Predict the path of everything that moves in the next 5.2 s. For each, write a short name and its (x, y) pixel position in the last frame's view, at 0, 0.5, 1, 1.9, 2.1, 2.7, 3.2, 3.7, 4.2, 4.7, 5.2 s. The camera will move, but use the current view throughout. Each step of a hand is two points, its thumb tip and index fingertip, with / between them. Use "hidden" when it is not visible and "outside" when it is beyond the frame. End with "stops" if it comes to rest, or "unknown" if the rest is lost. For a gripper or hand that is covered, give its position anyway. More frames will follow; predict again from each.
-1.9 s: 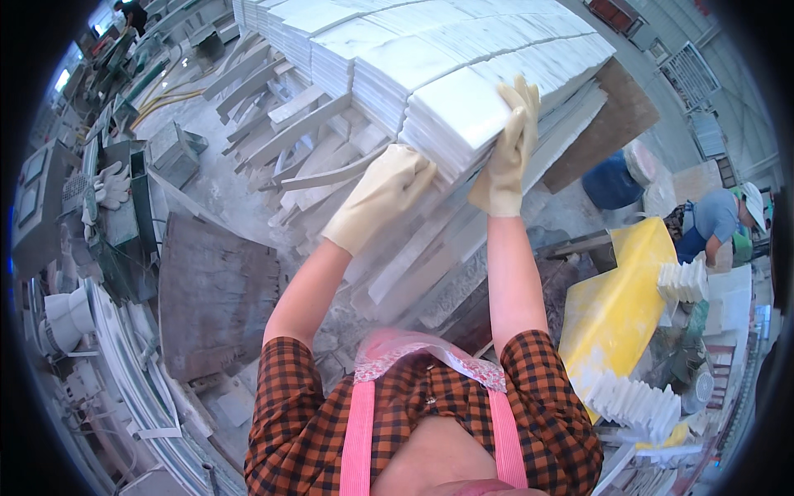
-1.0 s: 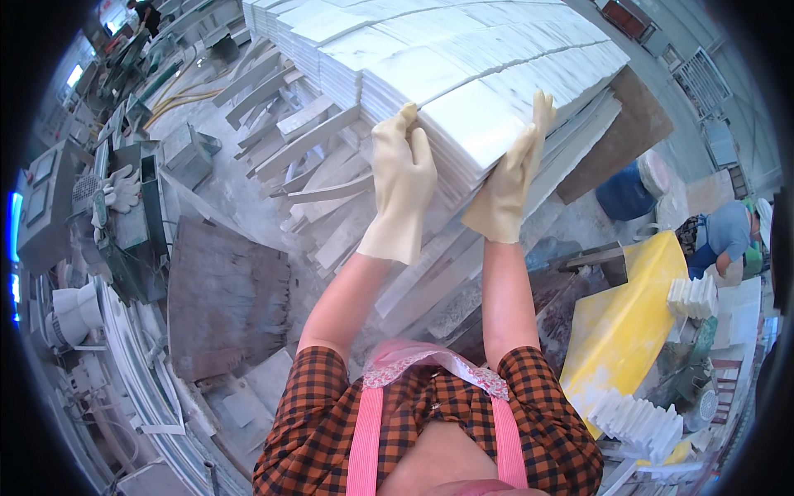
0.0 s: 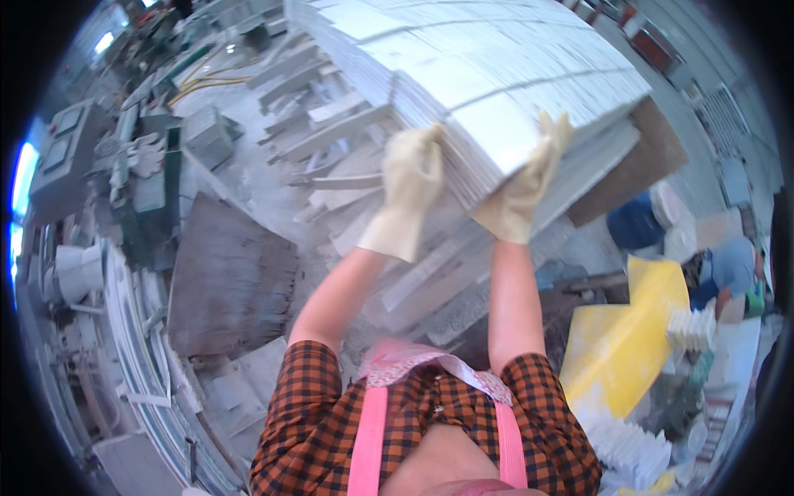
left hand: (437, 146)/(440, 132) (464, 145)/(457, 131) (467, 139)/(454, 127) (470, 149)/(467, 145) (463, 147)/(462, 140) (383, 212)/(387, 204) (451, 213)/(446, 205) (463, 220)/(448, 211) (426, 233)/(431, 213) (404, 166)/(398, 161) (415, 159)/(414, 126)
right hand: (471, 162)/(556, 129) (500, 146)/(566, 118) (485, 156)/(561, 123) (401, 130)/(431, 88) (417, 143)/(444, 101) (589, 185)/(584, 158) (568, 183)/(560, 163) (485, 154)/(555, 138) (563, 215)/(563, 200) (550, 247)/(540, 234) (550, 246)/(544, 230)

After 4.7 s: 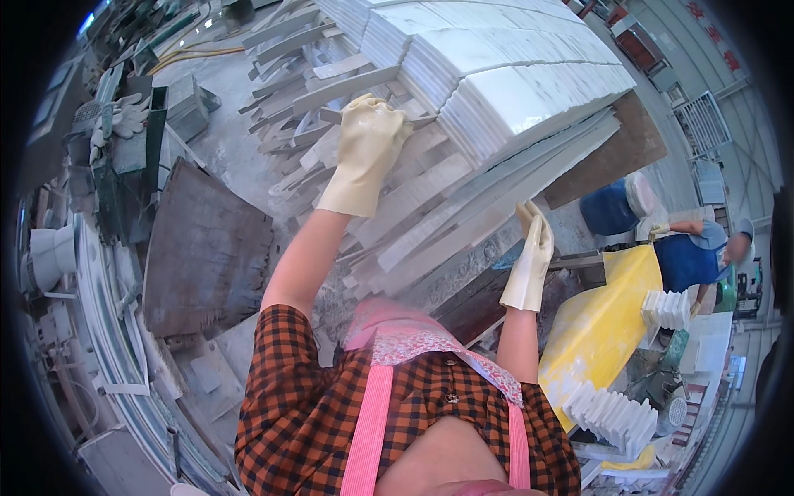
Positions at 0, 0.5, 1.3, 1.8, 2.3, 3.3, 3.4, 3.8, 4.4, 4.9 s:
left hand: (406, 128)/(400, 123) (422, 119)/(423, 89) (505, 105)/(514, 95) (496, 98)/(506, 94) (558, 351)/(581, 320) (539, 465)/(532, 467) (540, 465)/(533, 466) (535, 491)/(531, 489) (535, 485)/(533, 484) (533, 485)/(530, 478)
right hand: (541, 215)/(530, 204) (541, 214)/(534, 201) (570, 101)/(562, 87) (561, 116)/(577, 108) (541, 398)/(542, 367) outside outside outside outside outside

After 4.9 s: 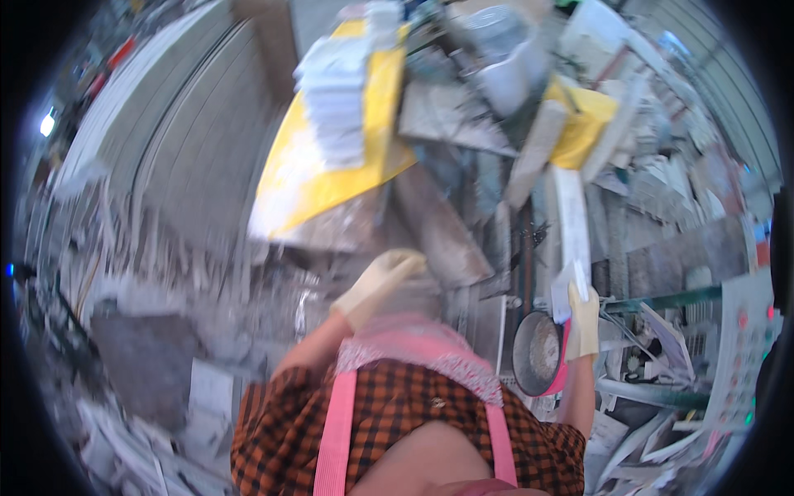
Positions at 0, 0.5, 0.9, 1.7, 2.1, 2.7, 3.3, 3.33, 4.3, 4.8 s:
small white marble tile: (574, 284) (308, 213) (278, 214) (286, 221) (286, 221) (286, 221) hidden hidden hidden hidden
small white marble tile: hidden hidden (581, 298) (590, 283) (579, 257) (389, 211) (309, 208) (304, 206) (298, 214) (302, 213)
left hand: (415, 261)/(419, 259) (315, 198)/(315, 200) (301, 200)/(294, 195) (283, 192)/(284, 189) (286, 194)/(284, 191) (310, 196)/(298, 196) (325, 199)/(292, 194) (324, 198)/(290, 194) (308, 200)/(281, 197) (309, 199)/(284, 195)
right hand: (567, 282)/(566, 282) (305, 217)/(314, 191) (431, 244)/(431, 226) (567, 289)/(580, 271) (562, 266)/(570, 242) (389, 208)/(390, 197) (336, 222)/(331, 213) (347, 220)/(343, 212) (557, 237)/(569, 230) (560, 241)/(562, 238)

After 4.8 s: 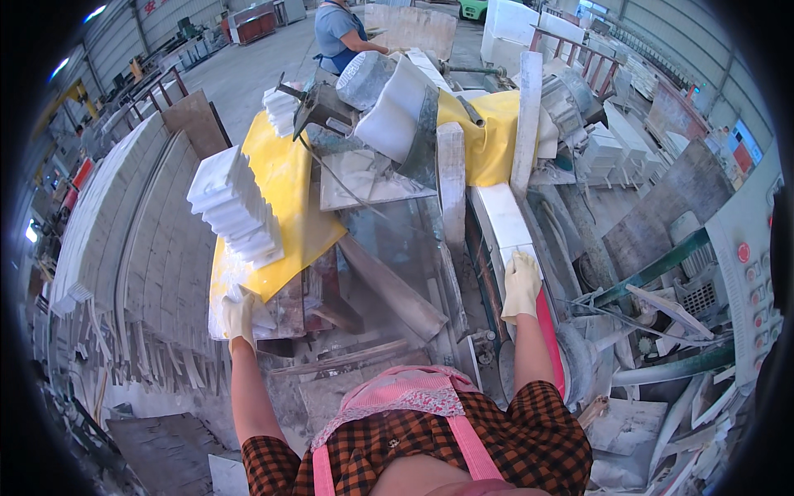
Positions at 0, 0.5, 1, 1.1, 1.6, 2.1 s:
right hand: (511, 260)/(513, 256) (513, 260)/(515, 262) (512, 265)/(514, 265) (512, 266)/(514, 265) (516, 268)/(518, 270) (515, 272)/(517, 277)

